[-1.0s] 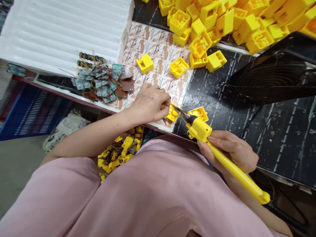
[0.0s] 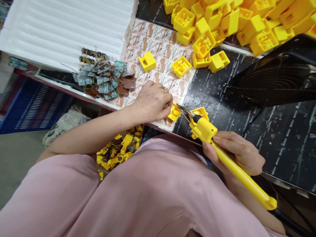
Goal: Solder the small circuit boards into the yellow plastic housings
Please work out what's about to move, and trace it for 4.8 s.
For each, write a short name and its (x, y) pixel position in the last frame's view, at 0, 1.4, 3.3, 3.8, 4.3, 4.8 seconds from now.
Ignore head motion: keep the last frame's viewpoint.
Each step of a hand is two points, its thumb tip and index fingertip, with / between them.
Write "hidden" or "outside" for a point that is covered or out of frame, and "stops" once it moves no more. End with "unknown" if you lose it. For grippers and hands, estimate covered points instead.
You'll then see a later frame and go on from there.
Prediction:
yellow soldering gun: (208, 134) hidden hidden (221, 114) (208, 111) (215, 113)
yellow plastic housing: (174, 112) (175, 113) (175, 113) (174, 113) (174, 113) (167, 106)
yellow plastic housing: (199, 115) (199, 115) (199, 115) (193, 123) (185, 119) (186, 119)
small wired circuit board: hidden hidden hidden (115, 54) (166, 75) (156, 105)
left hand: (168, 105)/(166, 107) (165, 110)/(165, 113) (165, 104)/(165, 102) (111, 46)/(112, 54) (161, 63)/(157, 77) (163, 111)/(169, 103)

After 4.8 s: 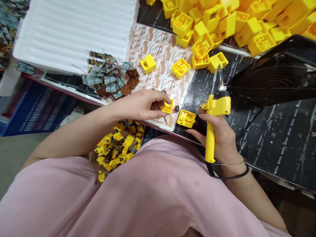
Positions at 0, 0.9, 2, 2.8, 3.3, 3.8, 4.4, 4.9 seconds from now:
yellow soldering gun: (215, 112) (212, 112) (205, 118) (218, 132) (226, 141) (237, 139) (202, 110) (204, 96)
left hand: (164, 112)/(169, 103) (165, 113)/(163, 112) (172, 119)/(178, 118) (179, 111)/(179, 113) (178, 112)/(178, 114) (178, 112)/(177, 114) (180, 113)/(180, 114) (179, 114)/(181, 114)
right hand: (188, 130)/(199, 115) (187, 131)/(195, 117) (174, 134)/(188, 125) unknown

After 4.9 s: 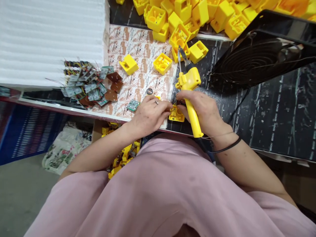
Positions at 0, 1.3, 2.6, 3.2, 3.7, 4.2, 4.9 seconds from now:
yellow soldering gun: (189, 87) hidden (229, 132) (238, 122) (235, 116) (239, 105) (207, 96)
yellow plastic housing: (129, 65) (129, 65) (129, 65) (129, 65) (126, 59) (163, 103) (147, 95)
left hand: (169, 110)/(170, 109) (169, 111)/(165, 113) (170, 112)/(165, 114) (161, 120)/(165, 107) (153, 90)/(150, 65) (172, 119)/(179, 98) (148, 90)/(144, 79)

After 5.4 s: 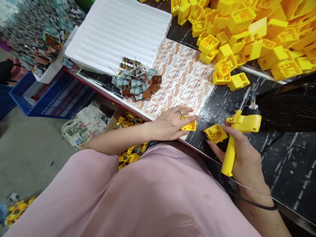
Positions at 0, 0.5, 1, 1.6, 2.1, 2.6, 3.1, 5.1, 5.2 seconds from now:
yellow soldering gun: (240, 127) (246, 125) (233, 118) (229, 121) (228, 125) (250, 145) (247, 159) (232, 156) (245, 158)
left hand: (186, 130)/(197, 118) (165, 86)/(171, 81) unknown
right hand: (209, 141)/(223, 125) (210, 138)/(228, 122) (200, 133)/(212, 117) (196, 136)/(207, 124) (202, 137)/(209, 127) (232, 162)/(252, 139) (237, 163)/(270, 154) (226, 160)/(239, 166) (233, 163)/(242, 169)

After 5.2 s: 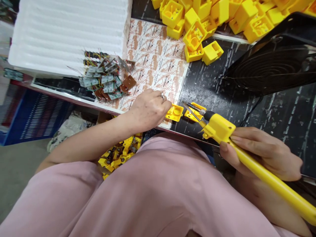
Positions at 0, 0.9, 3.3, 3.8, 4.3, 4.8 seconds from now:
yellow soldering gun: (223, 133) (216, 133) hidden (230, 108) (199, 94) (211, 103)
yellow plastic housing: (174, 113) (173, 113) (177, 113) (169, 122) stops
yellow plastic housing: (195, 112) (195, 112) (195, 112) (194, 113) (182, 101) (180, 110)
small wired circuit board: hidden hidden hidden (95, 19) (124, 55) (144, 79)
left hand: (164, 105)/(161, 110) (166, 105)/(164, 107) (168, 111)/(167, 109) (99, 22)/(94, 17) unknown

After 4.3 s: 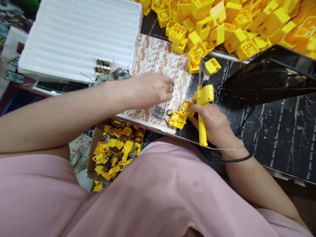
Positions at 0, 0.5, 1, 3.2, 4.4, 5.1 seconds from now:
yellow soldering gun: (203, 102) (214, 110) (214, 111) (228, 139) (228, 138) (226, 133)
yellow plastic housing: (187, 108) (186, 116) (186, 116) (185, 113) (186, 114) (183, 114)
small wired circuit board: (135, 64) (150, 86) stops
right hand: (190, 116)/(190, 107) (195, 127)/(198, 117) (195, 128)/(199, 118) (220, 147)/(234, 137) (228, 145)/(229, 151) (224, 139)/(242, 126)

